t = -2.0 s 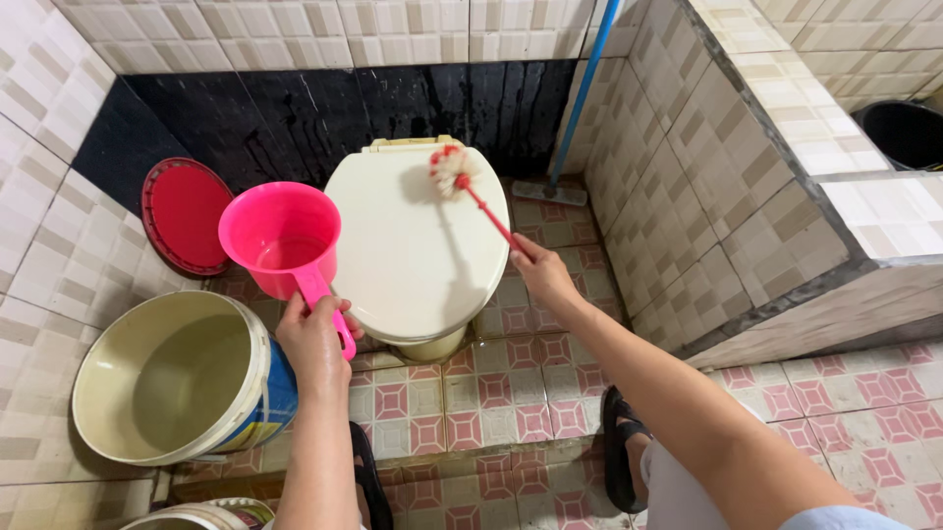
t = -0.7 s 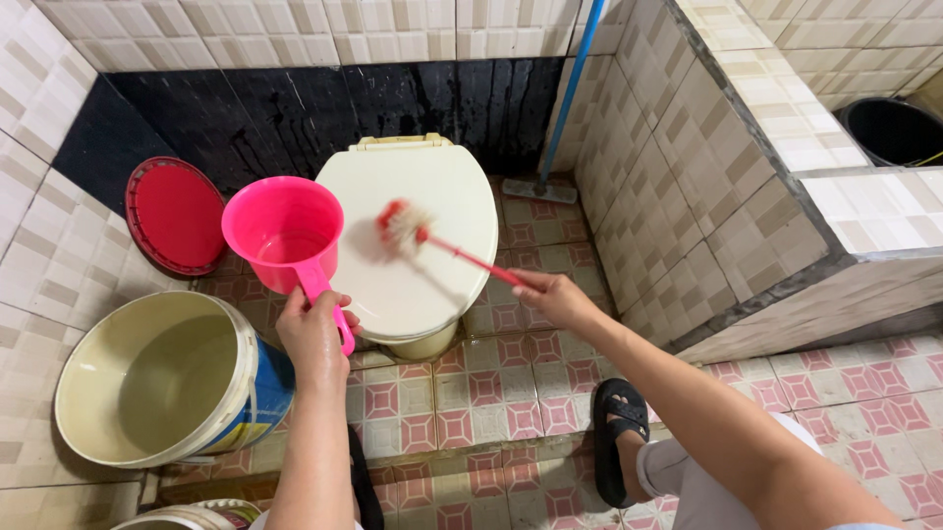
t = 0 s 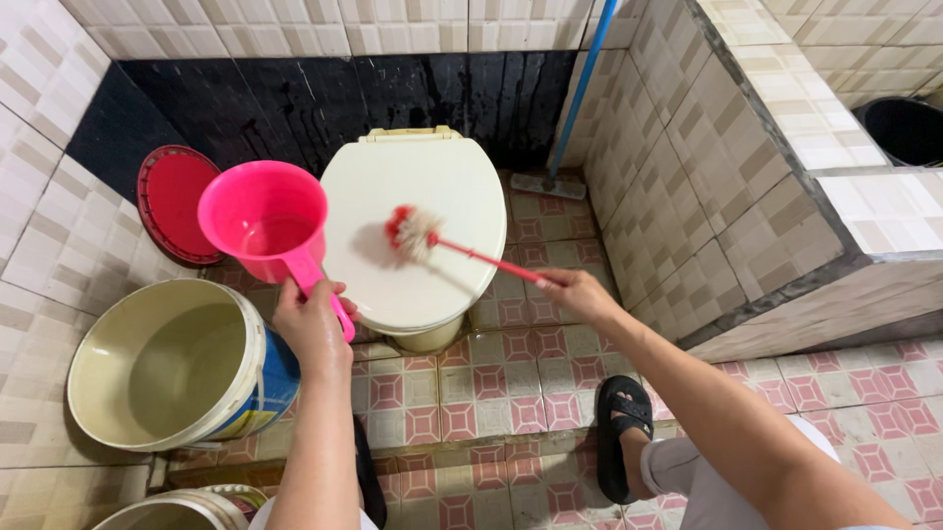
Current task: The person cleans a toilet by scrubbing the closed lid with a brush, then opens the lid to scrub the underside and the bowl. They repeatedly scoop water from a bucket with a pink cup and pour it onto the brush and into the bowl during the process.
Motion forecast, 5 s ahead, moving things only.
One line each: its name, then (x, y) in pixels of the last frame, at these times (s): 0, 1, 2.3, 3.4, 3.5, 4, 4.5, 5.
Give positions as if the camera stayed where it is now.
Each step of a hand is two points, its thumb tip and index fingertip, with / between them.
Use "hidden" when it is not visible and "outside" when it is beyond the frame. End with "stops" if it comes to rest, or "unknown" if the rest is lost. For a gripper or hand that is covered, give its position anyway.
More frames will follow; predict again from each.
pink plastic scoop cup: (268, 228) (216, 253) (221, 254) (218, 257) (217, 258) (210, 255) (208, 262) (253, 287)
red toilet brush: (454, 247) (474, 262) (452, 202) (381, 196) (388, 190) (352, 227) (373, 239) (423, 241)
left hand: (329, 282)/(327, 276) (289, 283)/(280, 278) (290, 285)/(287, 283) (286, 286)/(283, 282) (285, 286)/(283, 283) (280, 287)/(276, 282) (281, 293)/(276, 289) (317, 317)/(312, 315)
right hand: (541, 285)/(537, 277) (558, 292)/(562, 293) (518, 255)/(519, 232) (440, 246)/(437, 230) (439, 239)/(439, 225) (425, 277)/(421, 261) (443, 294)/(438, 277) (481, 303)/(479, 281)

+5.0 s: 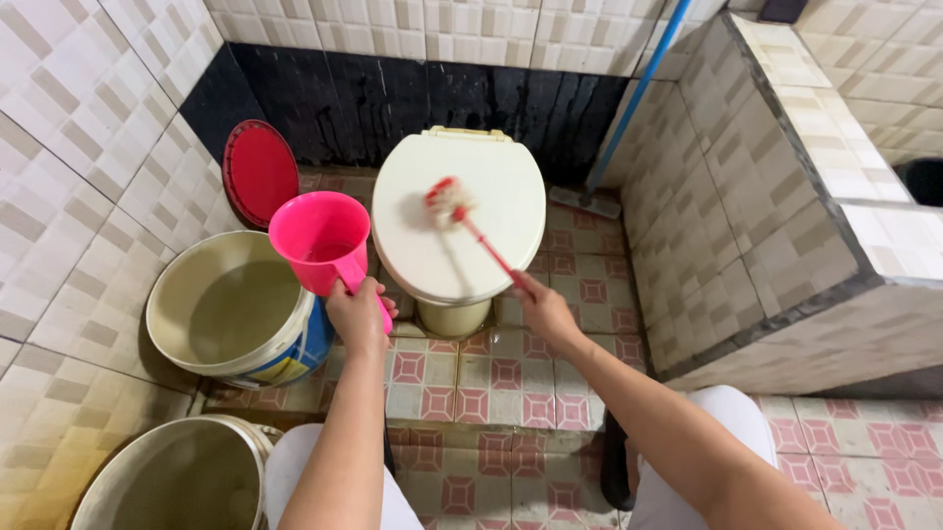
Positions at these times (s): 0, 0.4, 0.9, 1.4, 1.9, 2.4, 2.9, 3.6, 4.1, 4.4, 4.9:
pink plastic scoop cup: (323, 246) (347, 281) (386, 367) (422, 377) (408, 350) stops
red toilet brush: (471, 227) (526, 236) (534, 253) (495, 264) (475, 275) (476, 288) (467, 300) (513, 262) (467, 256) (486, 247) (519, 234)
left hand: (373, 280)/(369, 278) (387, 326)/(384, 323) (412, 420)/(412, 418) (431, 429)/(431, 427) (437, 412)/(434, 402) (446, 406)/(436, 389) stops
right hand: (518, 290)/(518, 271) (552, 305)/(554, 283) (553, 320)/(557, 299) (528, 330)/(528, 309) (518, 337)/(519, 316) (531, 364)/(530, 347) (519, 378)/(520, 368) (540, 337)/(544, 318) (514, 327)/(514, 308) (516, 330)/(515, 310) (529, 311)/(531, 294)

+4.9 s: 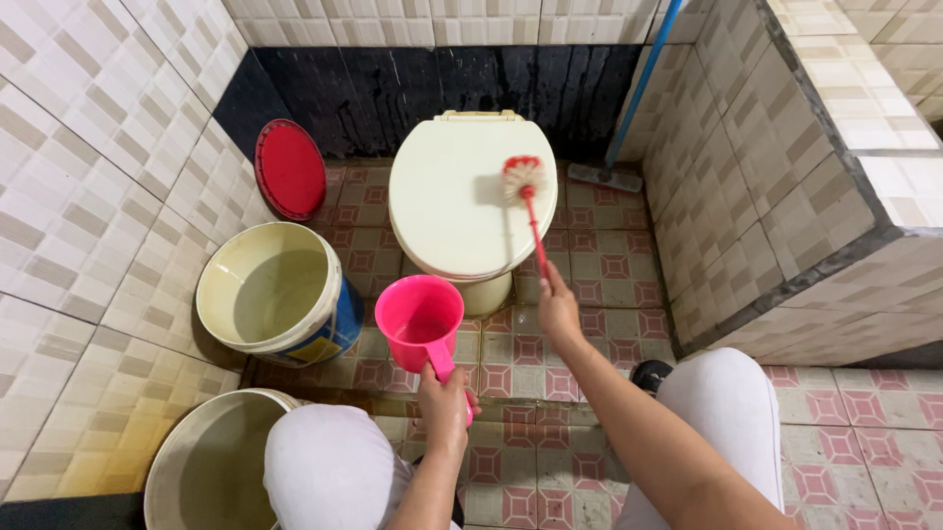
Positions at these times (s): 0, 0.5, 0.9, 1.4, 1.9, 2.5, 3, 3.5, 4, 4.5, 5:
pink plastic scoop cup: (420, 324) (422, 324) (422, 325) (425, 328) (428, 322) (408, 306) (381, 248) (379, 255) stops
red toilet brush: (530, 209) (534, 207) (459, 228) (448, 233) (453, 225) (454, 210) (464, 187) (454, 184) (474, 171) (491, 162) (500, 159)
left hand: (461, 371)/(455, 366) (462, 370)/(457, 368) (464, 370)/(458, 368) (465, 373)/(460, 368) (469, 368)/(466, 364) (453, 347)/(450, 346) (429, 283)/(424, 283) (426, 289)/(422, 287) (427, 287)/(423, 284) (426, 289)/(421, 289) (426, 292)/(422, 292)
right hand: (543, 284)/(545, 268) (542, 277)/(546, 259) (510, 281)/(509, 263) (505, 286)/(502, 274) (505, 281)/(502, 267) (506, 259)/(503, 248) (517, 235)/(510, 226) (501, 235)/(496, 224) (508, 231)/(507, 219) (516, 225)/(518, 211) (515, 224)/(520, 204)

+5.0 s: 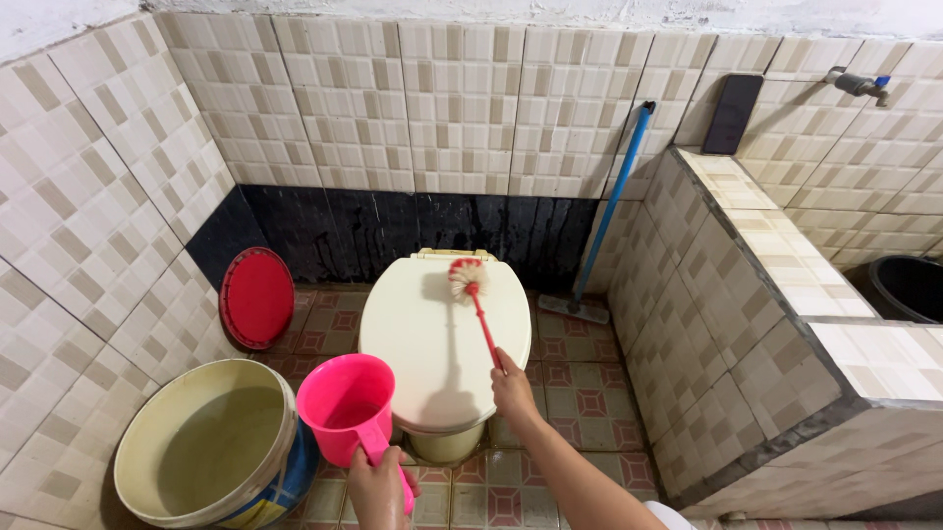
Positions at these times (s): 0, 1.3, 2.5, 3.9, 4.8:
pink plastic scoop cup: (348, 408) (353, 411) (351, 413) (376, 457) (373, 469)
red toilet brush: (477, 305) (433, 317) (417, 337) (505, 342) (459, 372)
left hand: (396, 450)/(393, 450) (399, 453)/(397, 450) (398, 451)/(395, 451) (419, 499)/(413, 497) (416, 510)/(410, 513)
right hand: (493, 370)/(498, 348) (478, 373)/(474, 362) (477, 382)/(475, 373) (535, 403)/(531, 393) (527, 427)/(515, 416)

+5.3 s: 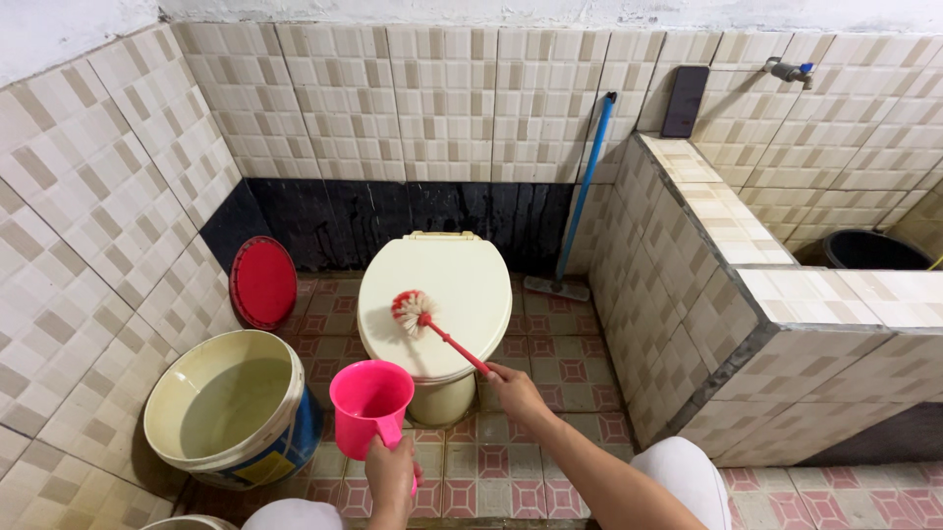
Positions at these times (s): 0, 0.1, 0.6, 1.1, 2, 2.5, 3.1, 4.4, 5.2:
red toilet brush: (438, 330) (446, 321) (434, 326) (449, 319) (503, 299) (482, 299) (483, 300) (464, 298) (423, 314)
right hand: (491, 373)/(486, 366) (498, 368)/(493, 361) (488, 373)/(483, 367) (494, 376)/(492, 366) (518, 354)/(521, 342) (506, 359)/(507, 347) (504, 352)/(507, 340) (490, 358)/(490, 347) (475, 362)/(472, 352)

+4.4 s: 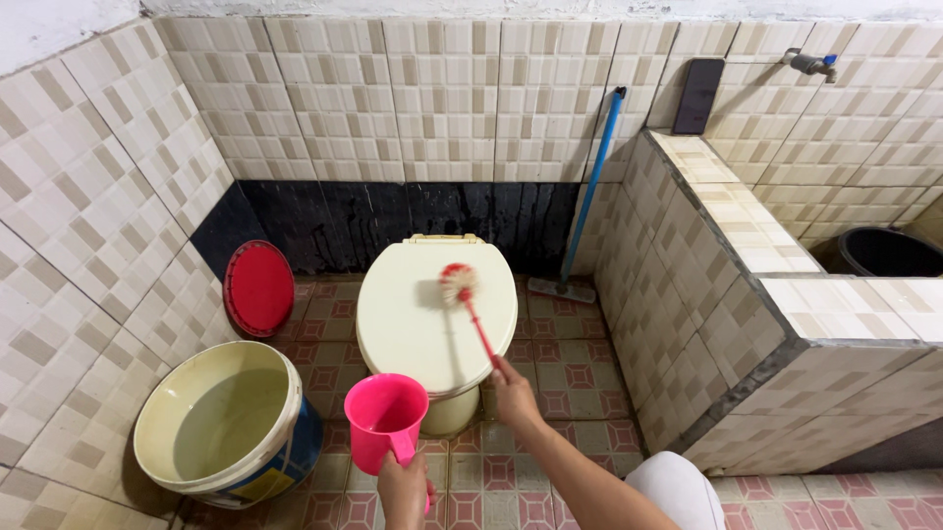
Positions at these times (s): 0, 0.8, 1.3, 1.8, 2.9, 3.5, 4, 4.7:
red toilet brush: (470, 308) (427, 325) (430, 328) (457, 314) (464, 311) (456, 316) (470, 310) (442, 323)
right hand: (498, 372)/(497, 359) (481, 376)/(478, 365) (479, 381)/(477, 368) (488, 375)/(488, 362) (493, 374)/(493, 359) (487, 378)/(488, 362) (496, 377)/(498, 362) (481, 383)/(479, 367)

